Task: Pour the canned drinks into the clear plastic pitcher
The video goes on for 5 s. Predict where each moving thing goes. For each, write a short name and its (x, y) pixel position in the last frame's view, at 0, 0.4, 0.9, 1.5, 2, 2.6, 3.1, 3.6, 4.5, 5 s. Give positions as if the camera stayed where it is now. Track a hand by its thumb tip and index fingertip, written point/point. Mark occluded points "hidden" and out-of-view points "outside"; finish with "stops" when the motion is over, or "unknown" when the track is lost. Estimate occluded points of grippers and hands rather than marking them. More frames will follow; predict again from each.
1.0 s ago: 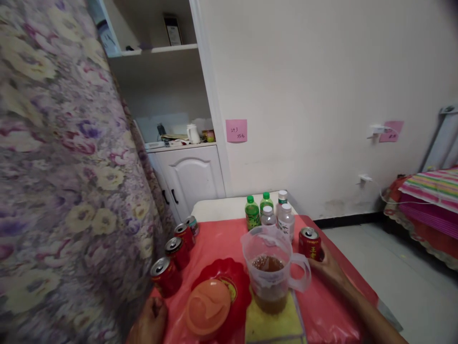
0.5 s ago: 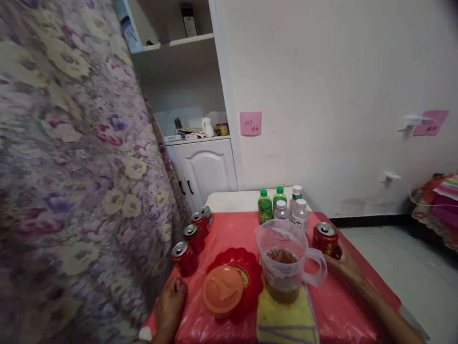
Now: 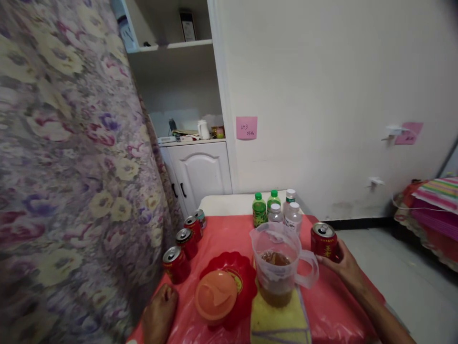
red drink can: (325, 243) (330, 237) (319, 229) (309, 227) (305, 225) (302, 226) (301, 224) (298, 221) (298, 215) (296, 212)
right hand: (318, 253)/(326, 237) (324, 249)/(333, 226) (322, 243)/(321, 216) (320, 239)/(312, 215) (319, 238)/(309, 213) (317, 235)/(305, 212) (318, 232)/(303, 210) (315, 228)/(301, 206) (315, 221)/(300, 199) (316, 217)/(300, 197)

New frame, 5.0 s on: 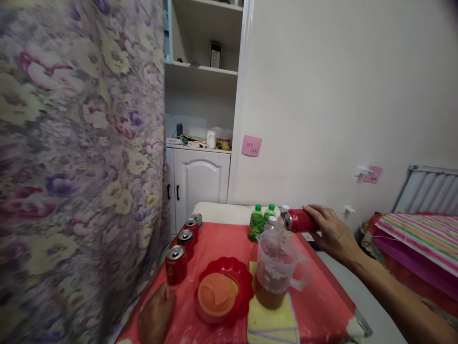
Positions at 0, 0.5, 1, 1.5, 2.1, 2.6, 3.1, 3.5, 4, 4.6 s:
red drink can: (299, 221) (298, 220) (300, 220) (300, 221) (300, 220) (301, 219) (299, 221) (295, 224) (288, 228) (286, 232)
right hand: (314, 226)/(303, 208) (315, 225)/(303, 208) (317, 226)/(304, 208) (317, 224)/(303, 208) (316, 221)/(304, 206) (318, 220)/(304, 206) (315, 219)/(301, 207) (311, 220)/(295, 210) (307, 225)/(284, 215) (302, 227)/(281, 219)

